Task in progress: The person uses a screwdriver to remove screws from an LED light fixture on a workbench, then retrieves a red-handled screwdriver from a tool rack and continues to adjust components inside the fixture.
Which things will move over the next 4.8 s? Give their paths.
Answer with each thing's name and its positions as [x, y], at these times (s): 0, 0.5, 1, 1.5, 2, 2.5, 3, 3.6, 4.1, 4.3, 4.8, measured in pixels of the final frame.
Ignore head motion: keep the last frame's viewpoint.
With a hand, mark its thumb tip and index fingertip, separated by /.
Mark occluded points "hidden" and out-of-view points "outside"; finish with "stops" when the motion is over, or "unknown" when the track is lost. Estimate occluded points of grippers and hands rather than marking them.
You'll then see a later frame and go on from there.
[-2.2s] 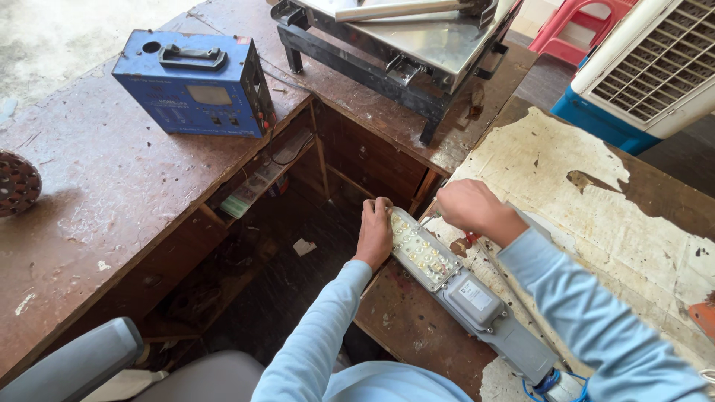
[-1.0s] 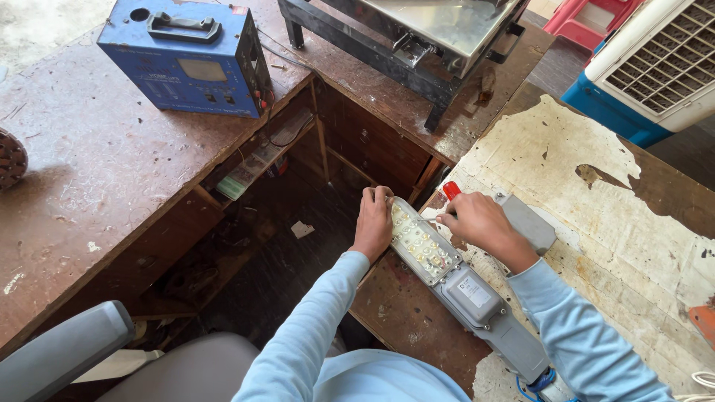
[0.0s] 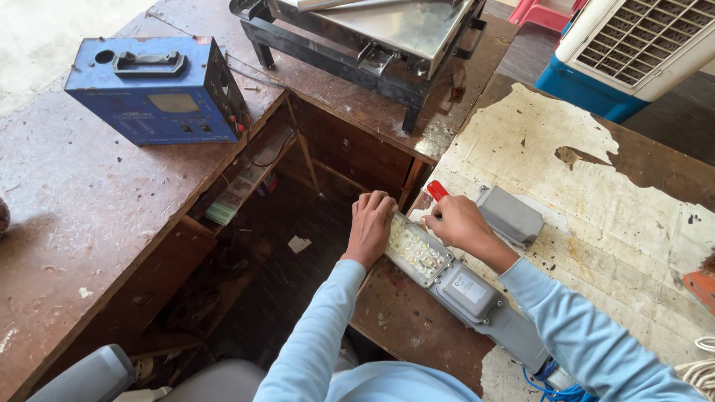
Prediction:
small green-handled screwdriver: [436, 218] [453, 228] [465, 250] [449, 255] [450, 263] [451, 272] [455, 281] [458, 291] [458, 282] [463, 282] [476, 297]
left hand: [397, 205]/[396, 202] [402, 199]/[399, 198] [435, 234]/[434, 219] [433, 241]/[445, 229] [416, 281]/[438, 216] [425, 291]/[445, 222] [427, 290]/[447, 224] [428, 290]/[445, 224] [428, 290]/[446, 223] [431, 292]/[447, 223] [431, 285]/[449, 223]
right hand: [420, 220]/[436, 223] [440, 234]/[453, 240] [457, 266]/[455, 255] [447, 265]/[445, 258] [439, 274]/[437, 270] [449, 279]/[443, 272] [453, 283]/[447, 276] [450, 292]/[447, 283] [453, 286]/[446, 276] [461, 288]/[453, 278] [464, 298]/[461, 287]

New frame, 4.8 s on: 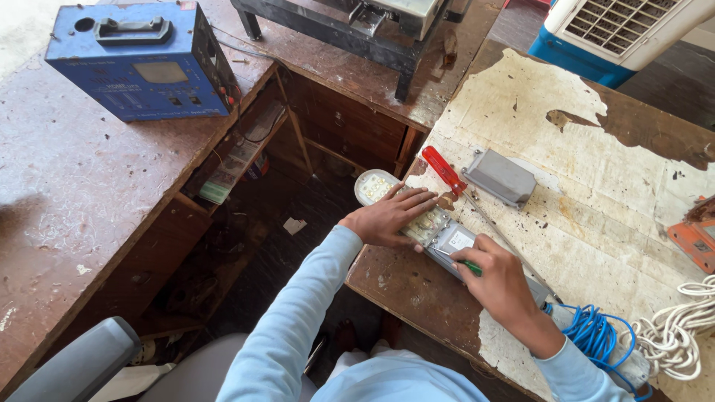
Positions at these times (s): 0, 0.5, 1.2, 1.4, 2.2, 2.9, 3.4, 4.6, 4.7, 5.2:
small green-handled screwdriver: [469, 266] [469, 267] [454, 251] [456, 254] [462, 265] [455, 230] [456, 224] hidden hidden [450, 220]
left hand: [426, 256]/[441, 196] [425, 250]/[438, 195] [420, 251]/[434, 197] [420, 252]/[434, 199] [421, 246]/[431, 195] [422, 249]/[431, 199] [426, 251]/[431, 198] [429, 268]/[426, 205] [428, 266]/[425, 202] [427, 267]/[432, 209]
right hand: [458, 267]/[454, 257] [455, 268]/[452, 258] [444, 253]/[447, 247] [446, 269]/[450, 266] [446, 260]/[448, 253] [461, 227]/[456, 226] [466, 222]/[458, 224] [456, 248]/[446, 236] [462, 244]/[451, 232] [458, 223]/[452, 218]

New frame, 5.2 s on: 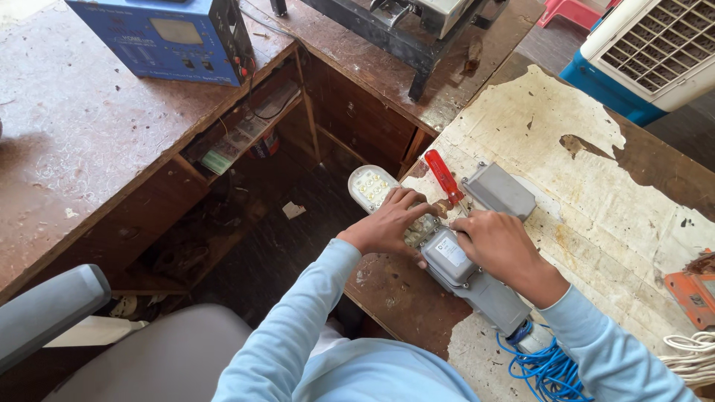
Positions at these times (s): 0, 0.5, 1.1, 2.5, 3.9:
long red-handled screwdriver: [455, 198] [455, 198] [455, 198] [444, 187] [552, 101]
small green-handled screwdriver: [452, 228] [461, 219] [461, 199] hidden [507, 244]
left hand: [422, 271]/[437, 214] [428, 269]/[440, 219] [449, 221]/[456, 214] [429, 219]/[433, 214] [442, 215]/[444, 211]
right hand: [460, 232]/[456, 226] [460, 223]/[458, 212] [440, 183]/[448, 187] [434, 191]/[447, 167] [573, 61]/[649, 13]

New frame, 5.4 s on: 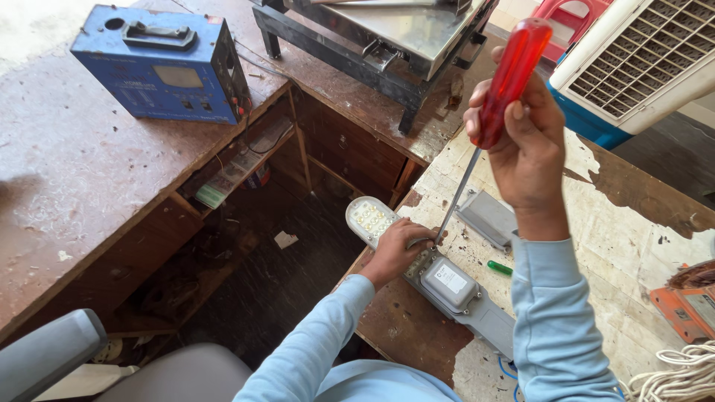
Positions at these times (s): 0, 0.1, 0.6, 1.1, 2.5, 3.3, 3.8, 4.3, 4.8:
long red-handled screwdriver: [485, 140] [484, 139] [453, 133] [474, 113] [509, 135] [486, 147] [464, 153] [462, 146] [460, 149]
left hand: [434, 245]/[435, 238] [432, 245]/[434, 238] [425, 234]/[433, 230] [425, 243]/[423, 242] [421, 253]/[420, 247] [433, 233]/[449, 217] [461, 207]/[436, 201] [453, 203]/[438, 197] [448, 208]/[452, 202]
right hand: [524, 99]/[505, 56] [512, 101]/[493, 68] [465, 109]/[434, 128] [446, 75]/[475, 49] [497, 66]/[524, 59] [534, 96]/[486, 84] [496, 126]/[461, 122] [473, 147]/[452, 135] [463, 156]/[435, 157]

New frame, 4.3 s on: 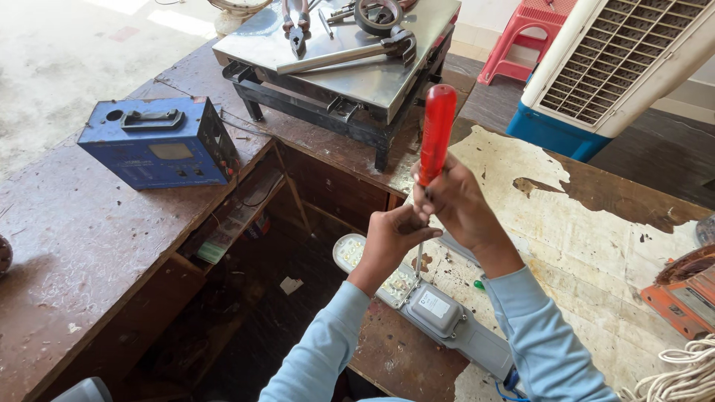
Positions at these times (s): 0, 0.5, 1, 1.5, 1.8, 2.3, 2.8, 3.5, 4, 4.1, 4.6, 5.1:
long red-handled screwdriver: [428, 181] [425, 186] [430, 180] [424, 179] [423, 179] [471, 161] [416, 222] [426, 278] stops
small green-handled screwdriver: [479, 285] [479, 285] [479, 285] [479, 285] [479, 285] [479, 285] hidden hidden hidden hidden [456, 250] [455, 247]
left hand: [438, 231]/[423, 227] [432, 236]/[436, 230] [430, 231]/[433, 223] [439, 243]/[432, 226] [442, 247]/[418, 241] [416, 271]/[416, 269] [414, 270]/[409, 267] [413, 275]/[412, 274] [410, 278]/[424, 268] [408, 280]/[425, 271] [411, 277]/[418, 268] [428, 272]/[426, 265]
right hand: [438, 181]/[420, 171] [434, 188]/[411, 192] [431, 184]/[423, 183] [428, 185]/[423, 184] [438, 184]/[422, 185] [471, 163]/[456, 169] [419, 227]/[419, 227] [444, 280]/[450, 269] [482, 271]/[478, 269] [482, 270]/[478, 269] [456, 241]/[455, 236] [459, 231]/[460, 230]

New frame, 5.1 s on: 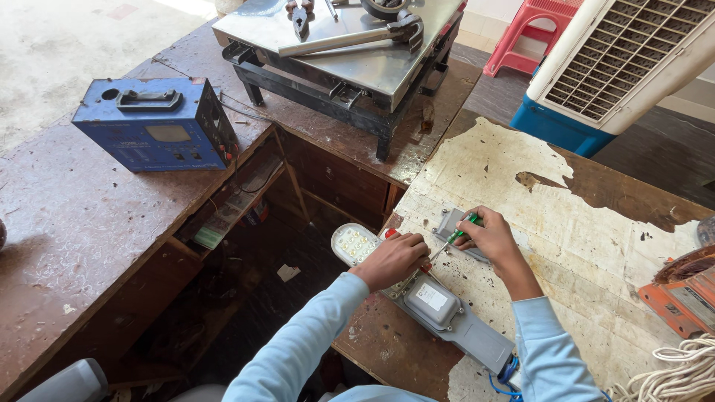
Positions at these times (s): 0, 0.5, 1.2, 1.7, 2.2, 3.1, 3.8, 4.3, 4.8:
small green-handled screwdriver: [454, 237] [445, 235] [441, 243] [436, 251] [440, 252] [442, 250] [445, 251] [446, 248] [444, 245]
left hand: [426, 261]/[424, 254] [406, 265]/[407, 257] [415, 286]/[413, 264] [415, 288]/[406, 264] [413, 288]/[403, 265] [404, 277]/[401, 264] [408, 279]/[409, 268] [408, 276]/[405, 266] [403, 279]/[403, 266]
right hand: [458, 221]/[459, 221] [448, 221]/[449, 222] [443, 230]/[447, 229] [436, 241]/[440, 242] [442, 239]/[444, 242] [447, 239]/[450, 241] [449, 238]/[451, 241] [448, 236]/[452, 234] [448, 230]/[453, 229]

